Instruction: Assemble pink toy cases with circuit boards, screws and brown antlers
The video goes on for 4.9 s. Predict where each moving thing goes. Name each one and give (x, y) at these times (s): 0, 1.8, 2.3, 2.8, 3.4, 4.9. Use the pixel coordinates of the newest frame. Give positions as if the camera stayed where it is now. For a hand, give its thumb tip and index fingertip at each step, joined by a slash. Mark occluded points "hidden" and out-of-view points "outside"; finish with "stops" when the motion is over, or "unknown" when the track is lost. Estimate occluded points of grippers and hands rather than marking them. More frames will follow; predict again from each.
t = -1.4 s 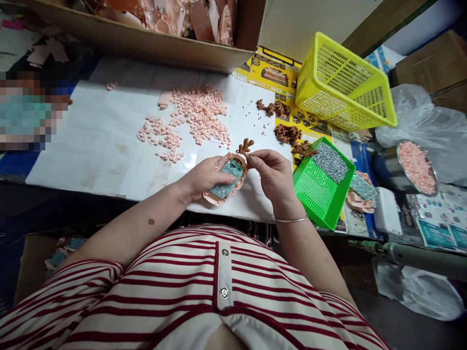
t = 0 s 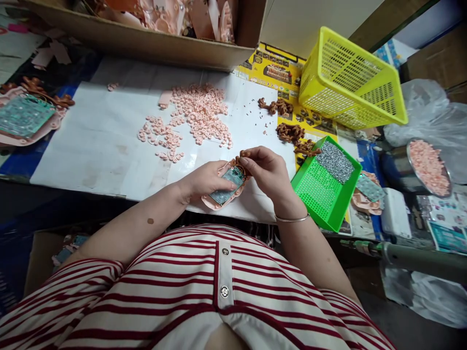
pink toy case with fitted circuit board: (225, 185) (41, 126) (32, 127) stops
brown toy antler: (239, 160) (52, 105) hidden hidden hidden hidden
left hand: (239, 191)/(240, 180) (66, 126)/(42, 100) outside outside (166, 22)/outside unknown
right hand: (238, 160)/(241, 158) (237, 179)/(234, 179) (232, 177)/(225, 182) stops

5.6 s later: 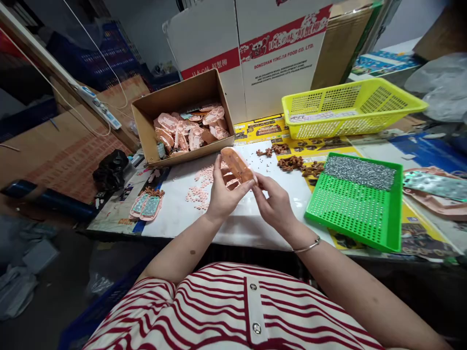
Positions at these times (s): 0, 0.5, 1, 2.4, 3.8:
pink toy case shell: (237, 166) (237, 214) (219, 224) (216, 210) (235, 223)
green and brown circuit board: (244, 200) (268, 232) (257, 221) (239, 233) hidden
small round black speaker: hidden hidden hidden (256, 210) (250, 218)
left hand: (256, 180)/(221, 152) (209, 186)/(248, 200) (210, 212)/(237, 212) (208, 192)/(230, 193) (230, 208)/(243, 204)
right hand: (252, 184)/(246, 174) (256, 199)/(247, 196) (255, 205)/(247, 210) (263, 220)/(256, 207) (255, 224)/(250, 215)

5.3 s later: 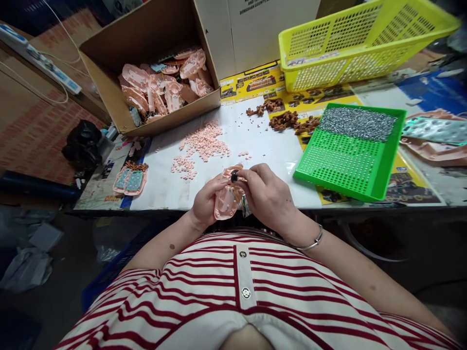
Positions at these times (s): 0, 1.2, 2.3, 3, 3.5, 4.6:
pink toy case shell: (228, 194) (229, 198) (219, 195) (222, 203) (225, 201) (231, 206)
green and brown circuit board: hidden (245, 209) (243, 199) (233, 168) (235, 170) (240, 177)
small round black speaker: (234, 176) (235, 177) (218, 178) (224, 187) hidden (231, 189)
left hand: (228, 179)/(239, 169) (238, 180)/(243, 176) (227, 177)/(228, 178) (239, 192)/(235, 183) (235, 188)/(232, 178) (233, 196)/(238, 186)
right hand: (240, 181)/(235, 175) (240, 182)/(234, 175) (257, 202)/(240, 186) (232, 168)/(242, 179) (233, 173)/(236, 181) (240, 183)/(239, 180)

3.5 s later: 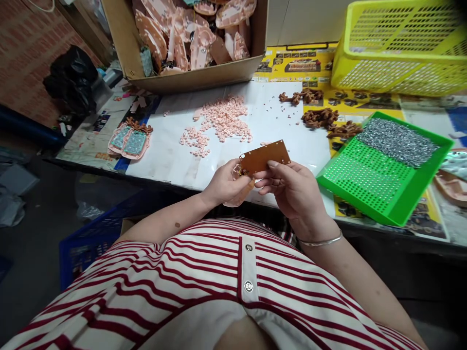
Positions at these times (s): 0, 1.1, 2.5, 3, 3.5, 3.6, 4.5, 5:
pink toy case shell: (238, 189) (245, 195) stops
green and brown circuit board: (265, 157) (268, 167) (268, 168) (273, 166) (273, 164) (274, 162) (273, 165) (275, 172)
left hand: (253, 178)/(251, 165) (252, 186)/(257, 176) (252, 187)/(257, 177) (255, 188)/(257, 178) (261, 187)/(260, 180) (263, 187)/(259, 181) (262, 179)/(261, 182) (261, 181)/(260, 179)
right hand: (264, 161)/(260, 171) (267, 174)/(265, 170) (270, 172)/(267, 168) (277, 170)/(274, 158) (270, 165)/(273, 162) (270, 158)/(269, 151) (271, 172)/(271, 157) (277, 175)/(277, 172)

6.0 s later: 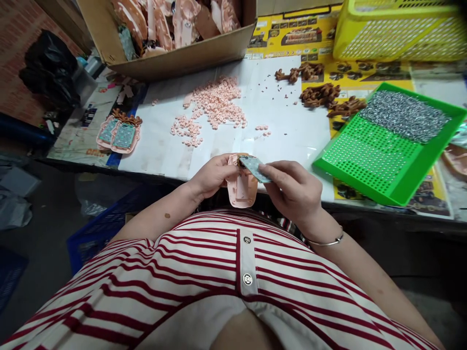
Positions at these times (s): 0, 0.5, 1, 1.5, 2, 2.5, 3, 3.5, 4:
green and brown circuit board: (255, 168) (246, 177) (246, 177) (246, 178) (246, 178) (245, 177) (246, 177) (248, 177) (243, 178)
left hand: (248, 170)/(250, 166) (248, 166)/(251, 158) (247, 166)/(252, 156) (249, 166)/(254, 157) (247, 165)/(250, 159) (245, 166)/(249, 158) (247, 165)/(251, 156) (240, 168)/(251, 155) (249, 169)/(252, 160)
right hand: (265, 178)/(257, 168) (254, 187)/(246, 180) (256, 187)/(245, 181) (251, 190)/(244, 183) (247, 190)/(241, 181) (248, 189)/(245, 182) (249, 189)/(244, 181) (250, 191)/(245, 179) (243, 195)/(245, 173)

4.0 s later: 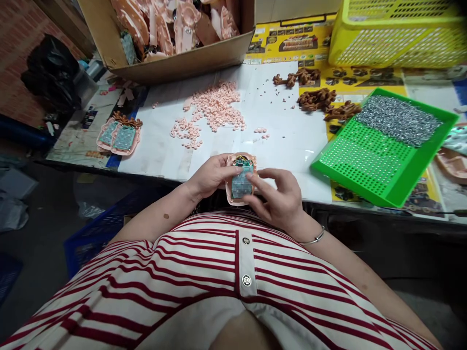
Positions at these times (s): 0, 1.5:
right hand: (242, 197)/(244, 174) (236, 189)/(243, 155)

